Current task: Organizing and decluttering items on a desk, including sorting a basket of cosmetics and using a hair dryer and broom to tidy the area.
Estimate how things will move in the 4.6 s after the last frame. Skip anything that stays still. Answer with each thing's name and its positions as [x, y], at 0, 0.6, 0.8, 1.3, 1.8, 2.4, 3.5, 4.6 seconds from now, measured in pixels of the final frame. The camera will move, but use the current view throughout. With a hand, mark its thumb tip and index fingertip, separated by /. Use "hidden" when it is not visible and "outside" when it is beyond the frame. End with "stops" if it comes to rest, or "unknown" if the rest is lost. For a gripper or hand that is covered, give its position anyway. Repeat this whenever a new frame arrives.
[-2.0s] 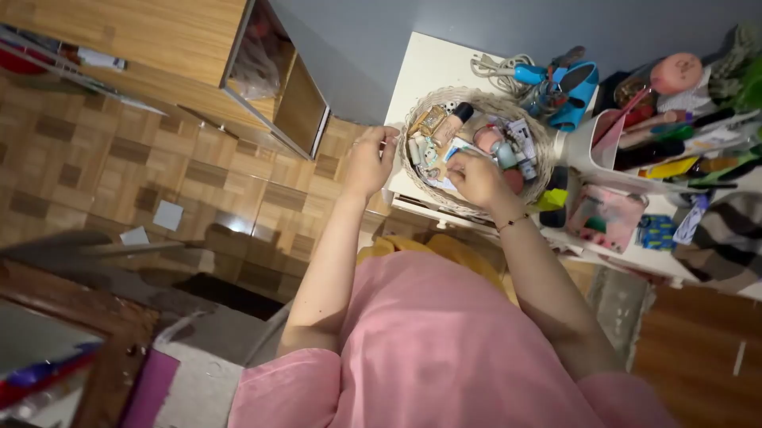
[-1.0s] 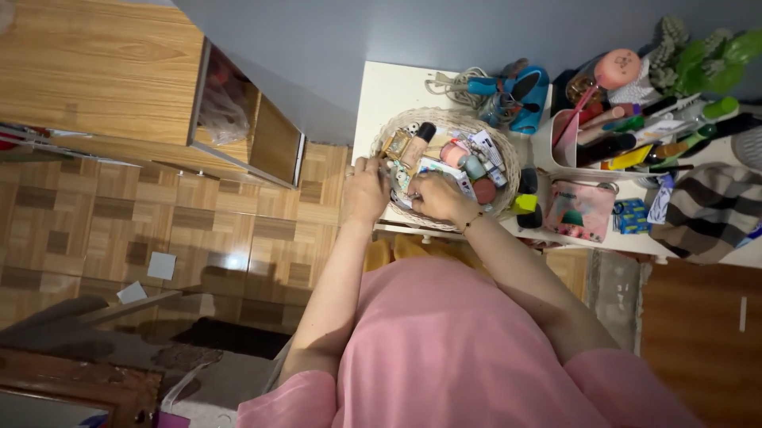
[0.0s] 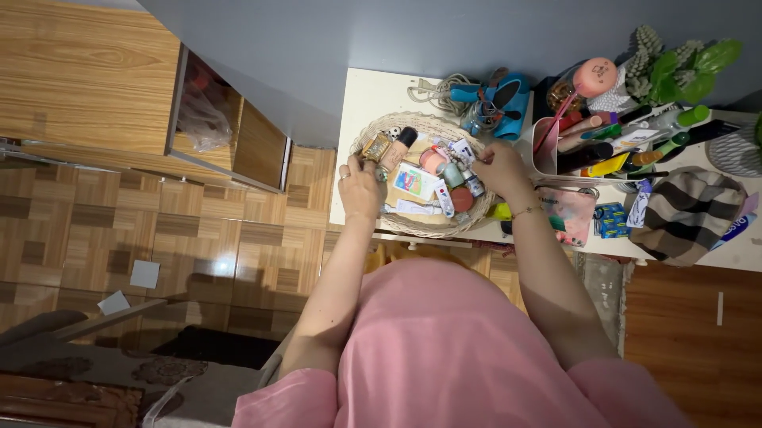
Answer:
round wicker basket: [421, 176] [395, 162] stops
round coral compact: [462, 199] [462, 199] [462, 199] [462, 199] [462, 199] [462, 199] [462, 199] [441, 181]
white tube with pink and purple label: [444, 199] [444, 199] [444, 199] [444, 199] [444, 199] [416, 184] [429, 193] hidden
left hand: [375, 181]/[371, 170] [366, 181]/[352, 170] [389, 184]/[375, 167] [453, 180]/[447, 167] [405, 203]/[398, 181] [411, 197]/[410, 189] [427, 198]/[420, 187] [431, 210]/[431, 205]
right hand: [474, 165]/[483, 160] [478, 155]/[486, 148] [489, 183]/[491, 176] [449, 174]/[452, 166] [485, 181]/[491, 171] [436, 188]/[433, 178] [496, 164]/[499, 160] [441, 192]/[439, 173]

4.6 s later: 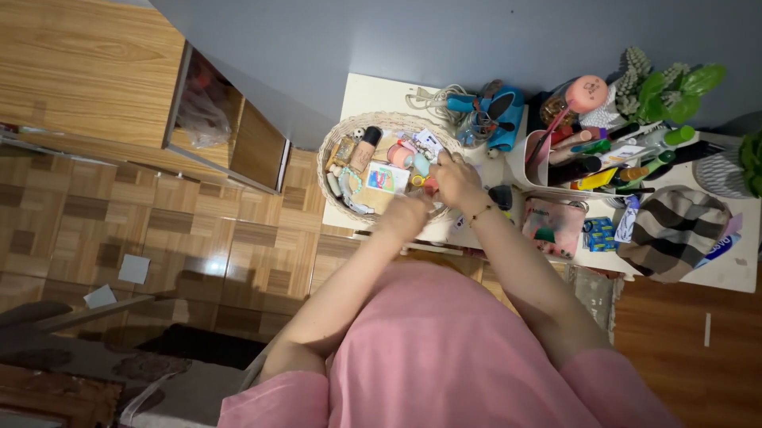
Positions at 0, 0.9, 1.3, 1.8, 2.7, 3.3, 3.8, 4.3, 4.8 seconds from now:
round coral compact: [432, 184] [482, 176] [476, 175] [476, 175] hidden hidden hidden hidden hidden
small peach jar: [399, 156] [399, 156] [399, 156] [399, 156] [399, 156] [395, 159] [467, 235] [473, 234] [459, 231]
flat box with colorful label: [386, 178] [432, 186] [451, 189] hidden hidden [475, 186] stops
left hand: [423, 215]/[423, 210] [393, 190]/[390, 171] [451, 205]/[446, 189] [473, 193]/[474, 183] [459, 212]/[462, 199] [355, 187]/[349, 171] [368, 165]/[352, 143] [369, 175]/[360, 154] [373, 160]/[357, 144]
right hand: [434, 197]/[433, 179] [484, 171]/[494, 167] [490, 162]/[489, 161] [482, 156]/[487, 143] [420, 158]/[425, 146] [392, 170]/[401, 149] [458, 238]/[468, 225] [463, 236]/[479, 233] [442, 231]/[454, 225]

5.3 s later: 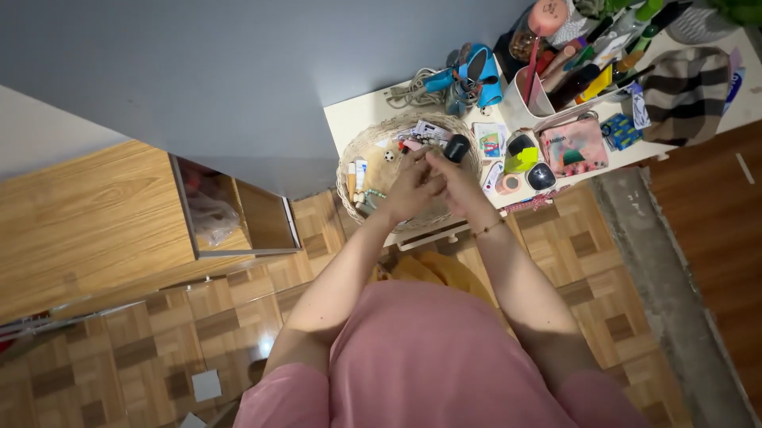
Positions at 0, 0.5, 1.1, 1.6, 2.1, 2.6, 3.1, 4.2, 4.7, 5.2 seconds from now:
round wicker basket: [408, 172] [408, 172] [408, 172] [410, 172] [402, 174] [386, 177] [387, 168] [396, 171] [391, 179] [383, 179]
foundation bottle with black cap: [451, 155] [483, 115] [483, 119] [485, 121] [491, 129] stops
mint bottle with pink cap: [423, 152] [423, 152] [423, 152] [423, 152] [423, 152] [423, 152] [423, 152] [403, 154] [396, 164] [416, 133]
slim pastel tube: [413, 180] [413, 180] [413, 180] [413, 180] [399, 184] [451, 141] hidden [502, 120] stops
left hand: [442, 181]/[443, 159] [417, 162]/[414, 141] [355, 198]/[346, 187] [364, 199]/[339, 205] [343, 193]/[339, 197] [328, 199]/[330, 194] [331, 202]/[331, 191] [345, 207]/[340, 193] [341, 212]/[337, 198] [332, 210]/[328, 199]
right hand: [434, 155]/[427, 153] [474, 130]/[484, 106] [493, 127]/[500, 116] [489, 138]/[497, 107] [416, 185]/[409, 177] [455, 156]/[459, 142] [492, 125]/[507, 118] [411, 168]/[413, 147] [404, 176]/[408, 165] [415, 156]/[419, 148]

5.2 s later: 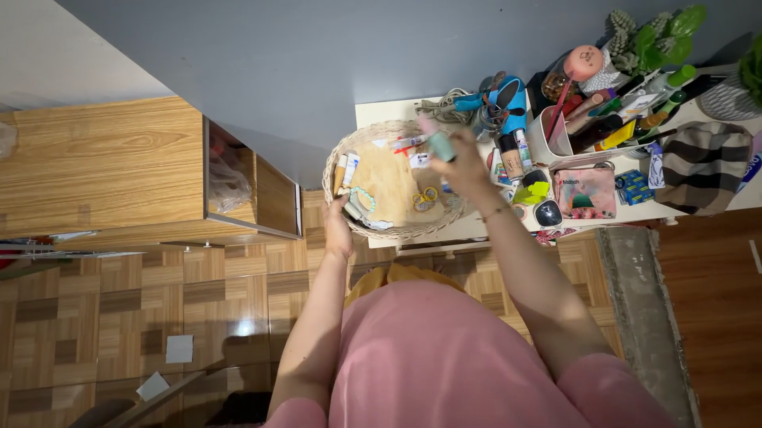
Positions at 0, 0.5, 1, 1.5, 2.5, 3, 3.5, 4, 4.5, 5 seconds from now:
round wicker basket: [396, 180] [377, 169] [378, 169] [397, 172] [388, 175] [395, 180] [386, 177] [397, 174] [387, 177] [397, 175]
mint bottle with pink cap: [438, 141] [473, 162] stops
small yellow scissors: [425, 199] [425, 199] [425, 199] [425, 199] [425, 199] [421, 168] [459, 167] [482, 167] hidden hidden
left hand: [342, 196]/[340, 187] [323, 193]/[322, 183] [324, 193]/[321, 182] [339, 193]/[336, 180] [332, 198]/[330, 187] [337, 202]/[333, 187] [331, 200]/[324, 187] [339, 195]/[333, 183] [331, 199]/[326, 187] [340, 194]/[336, 182]
right hand: [432, 163]/[437, 157] [465, 173]/[482, 161] [471, 182]/[490, 156] [416, 194]/[424, 186] [481, 157]/[481, 151] [421, 175]/[427, 174] [488, 162]/[498, 159] [439, 194]/[439, 188] [481, 170]/[483, 161] [441, 164]/[436, 151]

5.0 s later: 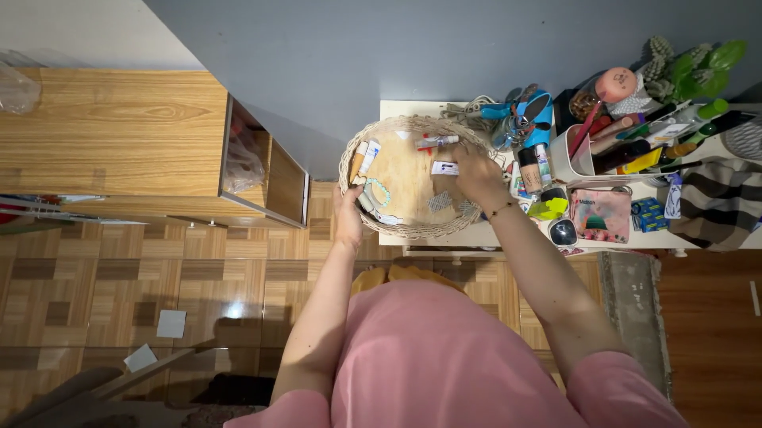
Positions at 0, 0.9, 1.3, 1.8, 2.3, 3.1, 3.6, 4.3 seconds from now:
round wicker basket: [416, 176] [405, 173] [411, 173] [423, 176] [427, 184] [404, 169] [428, 166] [425, 167]
white tube with dark blue print: [448, 168] [506, 163] hidden hidden hidden hidden hidden hidden
small red cross: [424, 144] [424, 144] [424, 144] [438, 149] [434, 160] [510, 165] hidden hidden
pastel bead bracelet: [376, 193] [376, 193] [376, 193] [376, 193] [376, 193] [376, 193] [395, 192] [393, 189]
left hand: [357, 188]/[353, 175] [348, 190]/[344, 178] [352, 190]/[349, 176] [362, 191]/[358, 179] [370, 194]/[362, 180] [334, 179]/[339, 175] [357, 177]/[358, 175] [355, 179]/[357, 177]
right hand: [460, 171]/[456, 157] [500, 175]/[517, 177] [503, 154]/[514, 143] [430, 157]/[443, 140] [429, 169]/[441, 157] [508, 166]/[519, 163] [399, 194]/[405, 171] [409, 188]/[410, 164]

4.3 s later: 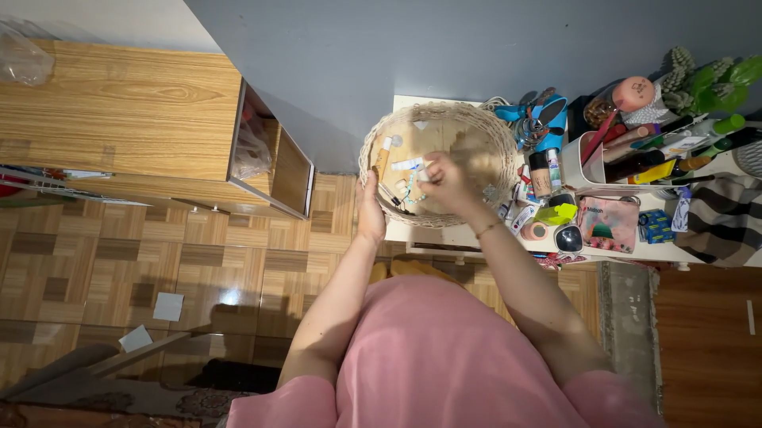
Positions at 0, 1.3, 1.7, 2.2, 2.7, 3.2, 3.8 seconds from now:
round wicker basket: [437, 164] [440, 165] [440, 167] [413, 161] [426, 162] [438, 169] [443, 176]
small grey-green bottle: hidden [403, 188] [418, 179] [546, 153] hidden hidden hidden
left hand: [366, 171]/[367, 170] [371, 173]/[373, 168] [370, 172]/[376, 166] [349, 171]/[350, 168] [359, 169]/[360, 165] [370, 173]/[372, 168] [374, 178]/[372, 176]
right hand: [419, 183]/[423, 160] [398, 198]/[399, 185] [405, 188]/[411, 181] [523, 159]/[533, 154] [467, 157]/[470, 148] [414, 171]/[404, 159] [396, 178]/[391, 171]

